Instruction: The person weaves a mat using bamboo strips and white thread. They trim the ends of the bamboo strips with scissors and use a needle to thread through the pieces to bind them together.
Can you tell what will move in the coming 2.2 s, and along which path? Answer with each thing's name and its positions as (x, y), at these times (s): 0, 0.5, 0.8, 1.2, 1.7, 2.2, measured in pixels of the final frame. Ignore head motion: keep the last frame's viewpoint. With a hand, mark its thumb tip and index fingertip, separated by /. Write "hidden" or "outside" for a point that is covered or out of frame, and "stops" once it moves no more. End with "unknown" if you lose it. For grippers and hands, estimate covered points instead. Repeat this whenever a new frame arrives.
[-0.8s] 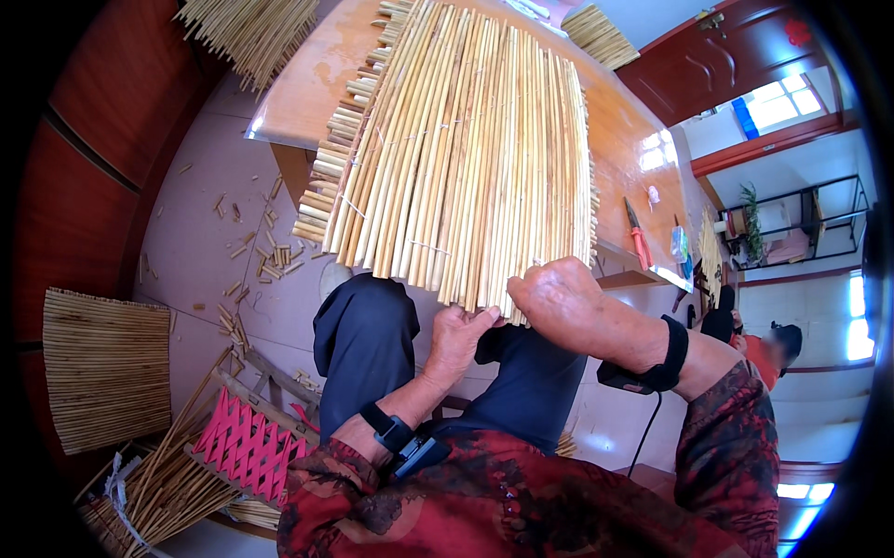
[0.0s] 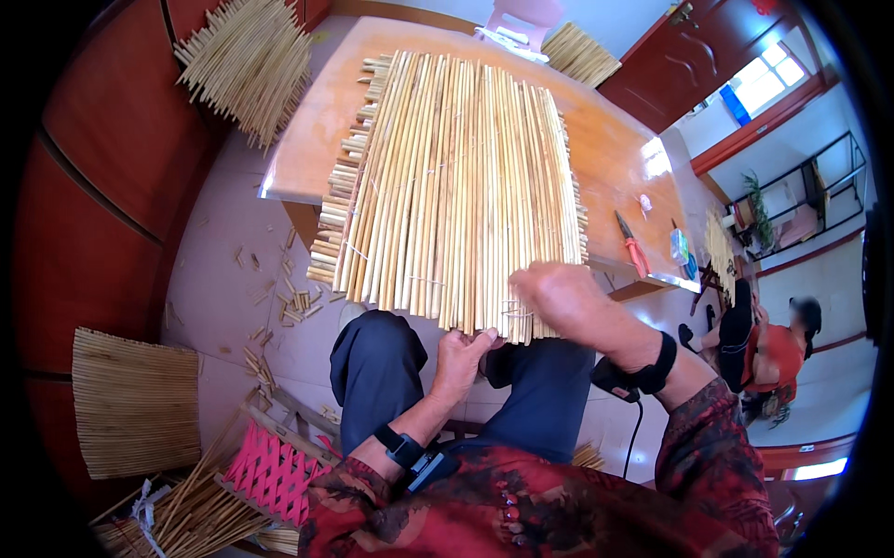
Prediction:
woven bamboo strip mat: (455, 184) (473, 179) (509, 142) (684, 228) (575, 254) (565, 257)
left hand: (491, 333)/(495, 322) (480, 319)/(482, 316) (489, 291)/(486, 280) (611, 345)/(644, 297) (534, 418)/(547, 407) (523, 400)/(535, 383)
right hand: (530, 282)/(533, 276) (521, 258)/(514, 241) (540, 232)/(526, 208) (668, 252)/(630, 203) (556, 366)/(564, 327) (554, 381)/(560, 349)

